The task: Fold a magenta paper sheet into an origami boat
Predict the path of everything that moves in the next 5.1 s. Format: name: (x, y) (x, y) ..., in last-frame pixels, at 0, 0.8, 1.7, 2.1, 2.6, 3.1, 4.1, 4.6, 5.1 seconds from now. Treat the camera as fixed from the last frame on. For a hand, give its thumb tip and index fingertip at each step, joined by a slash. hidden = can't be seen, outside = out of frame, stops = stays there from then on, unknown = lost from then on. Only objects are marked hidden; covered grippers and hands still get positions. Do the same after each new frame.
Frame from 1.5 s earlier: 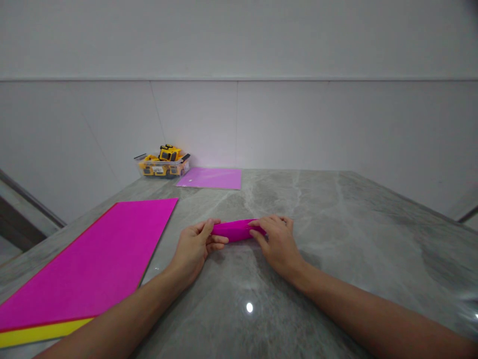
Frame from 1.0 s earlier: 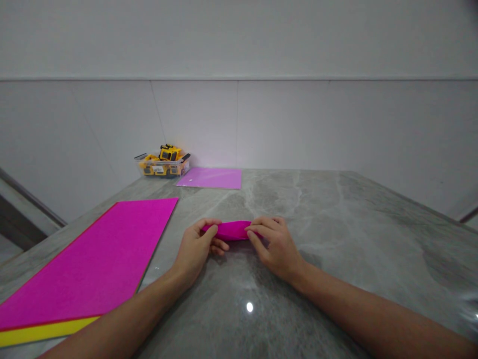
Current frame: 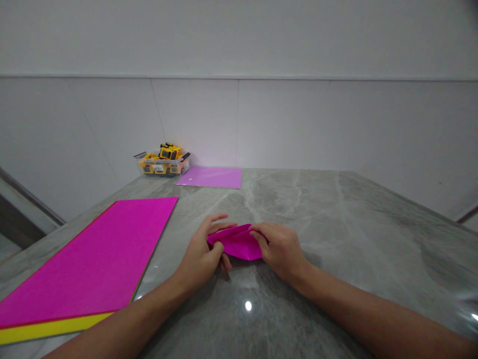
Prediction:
magenta origami boat: (239, 241) (239, 243) (230, 224) (241, 226) (247, 221) (288, 204) (307, 214) stops
left hand: (226, 245)/(227, 219) (235, 255)/(243, 237) (214, 224)/(221, 223) (227, 226)/(236, 234) (235, 234)/(242, 235) (233, 236)/(239, 236) (236, 249)/(239, 250) (171, 224)/(161, 223) (164, 212)/(161, 221)
right hand: (254, 230)/(249, 233) (249, 243)/(246, 243) (246, 252)/(234, 247) (251, 236)/(240, 234) (249, 239)/(245, 229) (290, 216)/(290, 219) (253, 241)/(246, 231) stops

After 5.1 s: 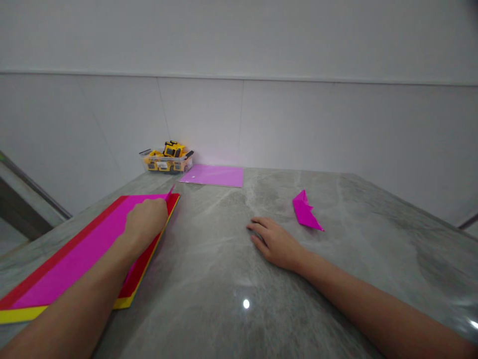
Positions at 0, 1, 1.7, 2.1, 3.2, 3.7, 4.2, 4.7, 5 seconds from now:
glossy magenta paper sheet: (114, 237) (232, 209) (244, 237) (254, 210) (247, 232) (238, 237) (236, 266) (228, 271) (226, 273)
left hand: (168, 207)/(166, 216) (201, 200)/(196, 200) (214, 214)/(211, 220) (197, 205)/(196, 205) (197, 214)/(190, 207) (201, 218)/(196, 211) (202, 213)/(198, 220) (216, 217)/(215, 211) unknown
right hand: (254, 237)/(246, 227) (264, 218)/(260, 225) (273, 207)/(273, 211) (285, 204)/(284, 201) (293, 206)/(282, 211) (293, 213)/(297, 189) unknown

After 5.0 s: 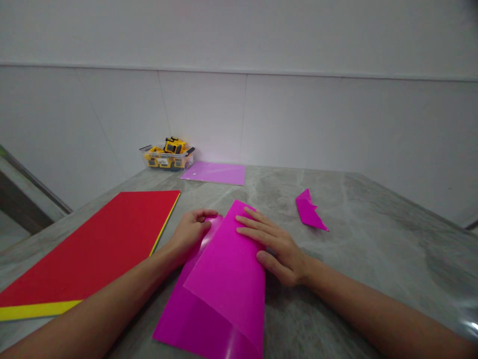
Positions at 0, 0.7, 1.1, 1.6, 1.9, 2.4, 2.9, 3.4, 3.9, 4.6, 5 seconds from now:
glossy magenta paper sheet: (230, 278) (239, 280) (246, 283) (250, 282) (258, 266) (260, 271) (258, 271) (258, 268) (262, 257) (259, 263) (263, 265)
right hand: (258, 256)/(238, 231) (252, 242)/(250, 215) (249, 253)/(242, 227) (253, 243)/(251, 223) (256, 228)/(259, 210) (252, 247)/(252, 223) (250, 259)/(246, 230) (253, 250)/(251, 221) (260, 238)/(263, 213) (253, 251)/(253, 222) (256, 252)/(253, 226)

